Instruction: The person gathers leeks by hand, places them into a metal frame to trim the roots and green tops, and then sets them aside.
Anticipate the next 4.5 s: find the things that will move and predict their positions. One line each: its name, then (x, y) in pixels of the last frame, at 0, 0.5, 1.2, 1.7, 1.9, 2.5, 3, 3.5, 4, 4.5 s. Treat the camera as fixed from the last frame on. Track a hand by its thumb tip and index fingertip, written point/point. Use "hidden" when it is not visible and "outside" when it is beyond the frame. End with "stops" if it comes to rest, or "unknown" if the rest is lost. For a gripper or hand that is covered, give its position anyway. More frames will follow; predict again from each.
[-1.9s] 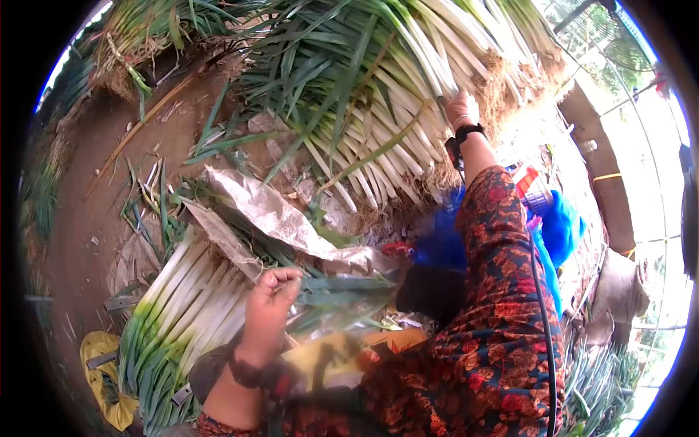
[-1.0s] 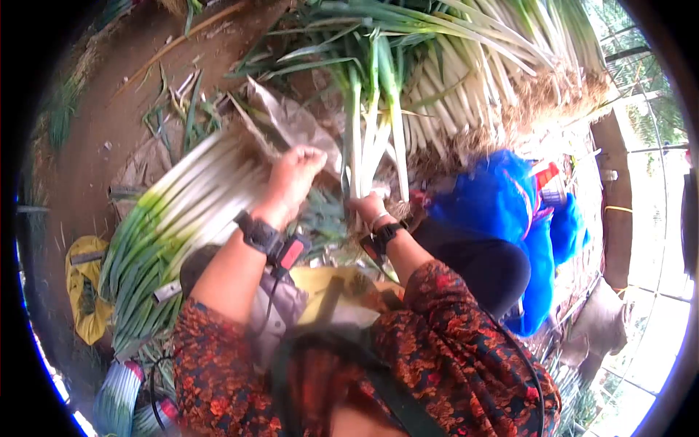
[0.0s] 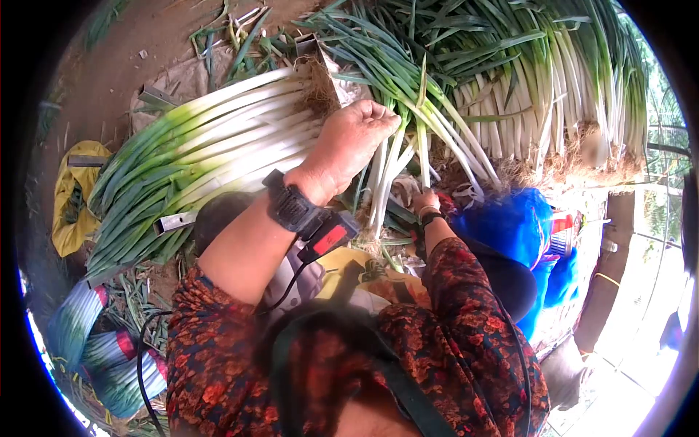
thick single leek: (423, 147) (411, 147) (473, 187) (381, 166) (276, 160) (162, 130) (181, 117) (176, 117) (172, 119) (170, 123)
left hand: (398, 118)/(398, 121) (377, 119)/(376, 122) (421, 129)/(450, 136) (319, 90)/(336, 81) (162, 112)/(155, 83) (130, 197)/(136, 201) (170, 141)/(162, 125) (144, 134)/(138, 124) (133, 148)/(130, 150) (127, 194)/(119, 189)
right hand: (410, 190)/(424, 188) (394, 183)/(396, 184) (485, 362)/(464, 309) (431, 329)/(437, 321) (389, 319)/(394, 293) (264, 105)/(259, 91) (277, 96)/(275, 81) stops

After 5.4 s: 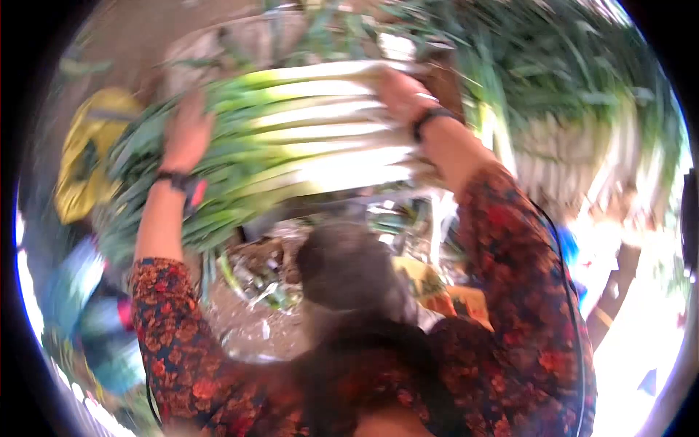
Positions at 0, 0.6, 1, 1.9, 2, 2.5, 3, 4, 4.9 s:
slender single leek: hidden hidden (508, 147) (553, 241) (554, 252) (530, 187) (204, 103) (333, 88) hidden
pair of leeks: hidden (525, 160) (525, 160) (525, 160) (525, 160) (525, 160) (525, 160) (525, 160) (472, 136)
left hand: (207, 113)/(199, 88) (536, 197)/(543, 158) (531, 217)/(534, 204) (550, 198)/(541, 209) (552, 210)/(544, 214) (550, 122)/(525, 82) (169, 127)/(179, 140) (280, 46)/(280, 22) (537, 191)/(536, 184)
right hand: (387, 101)/(388, 87) (491, 168)/(493, 156) (505, 194)/(520, 194) (541, 328)/(523, 310) (526, 352)/(511, 335) (512, 300)/(510, 292) (377, 86)/(376, 71) (461, 167)/(457, 152) (484, 193)/(493, 186)

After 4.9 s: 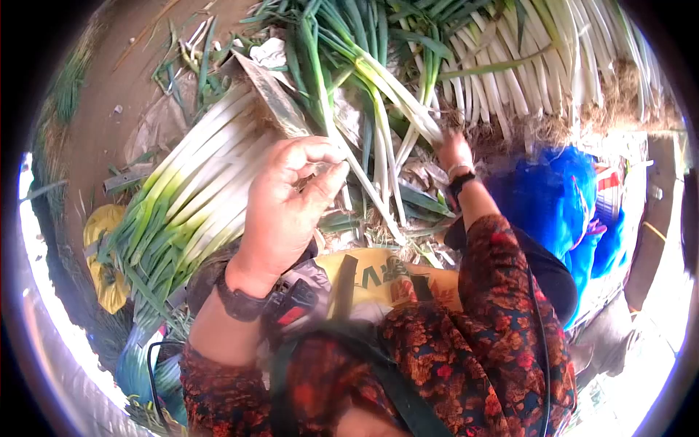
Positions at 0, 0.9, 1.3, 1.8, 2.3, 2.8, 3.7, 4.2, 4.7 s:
pair of leeks: (391, 87) (363, 117) (390, 109) (323, 114) (294, 85) (277, 87) (179, 100) (186, 189) (196, 181)
pale outer leek leaf: hidden hidden (362, 73) (483, 78) hidden hidden hidden hidden hidden
left hand: (342, 171)/(339, 160) (308, 109)/(358, 122) (384, 172)/(376, 150) (250, 154)/(272, 159) (193, 107)/(204, 112) (188, 115)/(196, 117) (99, 250)/(87, 235) (148, 263)/(148, 256) (168, 222)/(158, 216)
right hand: (433, 143)/(442, 131) (401, 329)/(383, 291) (344, 83)/(366, 106) (553, 141)/(538, 144) (482, 258)/(396, 230) (372, 393)/(370, 372) (254, 271)/(235, 229) (227, 161)/(215, 142) (242, 159)/(235, 134)

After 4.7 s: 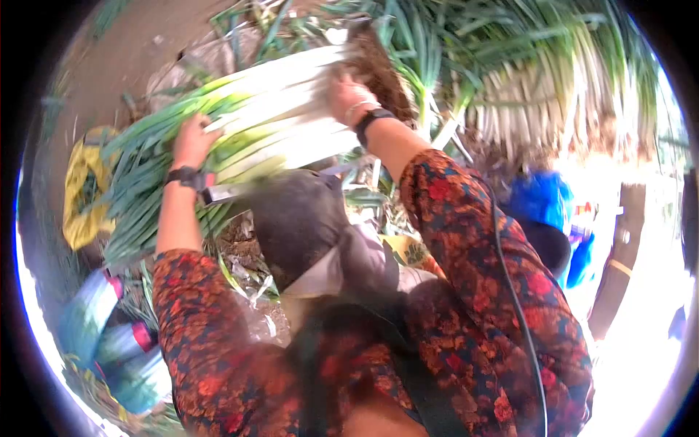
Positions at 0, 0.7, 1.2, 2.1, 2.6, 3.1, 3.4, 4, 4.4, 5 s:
small bunch of leeks: (416, 148) (416, 148) (416, 135) (521, 136) (496, 120) (458, 102) (344, 53) (235, 134) (239, 134) (215, 142)
left hand: (218, 131)/(207, 122) (452, 90)/(451, 86) (447, 67)/(443, 65) (527, 128)/(520, 152) (497, 74)/(511, 85) (459, 60)/(463, 63) outside (197, 166)/(198, 168) (225, 181)/(220, 160) (211, 154)/(214, 140)
right hand: (334, 97)/(332, 76) (424, 194)/(425, 195) (402, 185)/(415, 187) (533, 244)/(538, 232) (513, 244)/(494, 233) (459, 255)/(465, 232) (443, 182)/(452, 154) (348, 98)/(348, 86) (348, 103)/(345, 94) (315, 97)/(321, 69)

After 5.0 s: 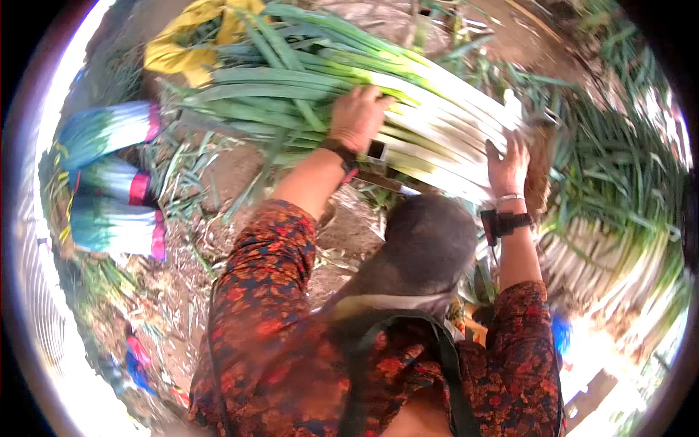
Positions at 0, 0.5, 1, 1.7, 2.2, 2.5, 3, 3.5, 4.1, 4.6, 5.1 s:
handful of leeks: (531, 237) (531, 237) (531, 237) (531, 237) (531, 237) (531, 237) (529, 224) (528, 227) (568, 219) (533, 274) (545, 326)
left hand: (380, 110)/(392, 103) (336, 70)/(347, 59) (252, 74)/(249, 72) (293, 129)/(270, 137) (247, 94)/(239, 93) (526, 85)/(514, 69) (586, 240)/(581, 237) (585, 241)/(582, 240) (595, 201)/(590, 199) (570, 190)/(561, 185) (551, 265)/(551, 246)
right hand: (488, 147)/(506, 130) (475, 136)/(500, 122) (476, 137)/(499, 122) (475, 137)/(498, 122) (483, 138)/(503, 127) (474, 233)/(476, 224) (501, 240)/(508, 240) (485, 240)/(494, 254) (552, 255)/(546, 251) (529, 313)/(518, 309) (515, 406)/(509, 393)

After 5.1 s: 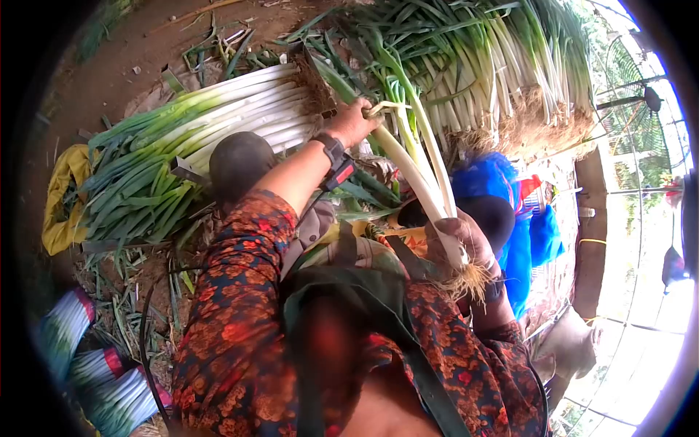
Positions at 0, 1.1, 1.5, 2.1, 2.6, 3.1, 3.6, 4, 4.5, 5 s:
handful of leeks: (402, 147) (414, 140) (391, 128) (124, 94) (179, 110) (191, 120) (189, 111) (181, 115) stops
left hand: (376, 117)/(365, 108) (383, 87)/(412, 101) (399, 101)/(404, 102) (88, 89)/(101, 70) (183, 121)/(168, 100) (194, 135)/(183, 114) (192, 128)/(182, 107) (152, 106)/(144, 98) (124, 114)/(118, 104) (127, 185)/(121, 206)
right hand: (446, 220)/(429, 219) (461, 257)/(440, 225) (434, 267)/(415, 233) (239, 105)/(233, 77) (277, 84)/(277, 77) (281, 91)/(280, 80) (250, 94)/(265, 70) stops

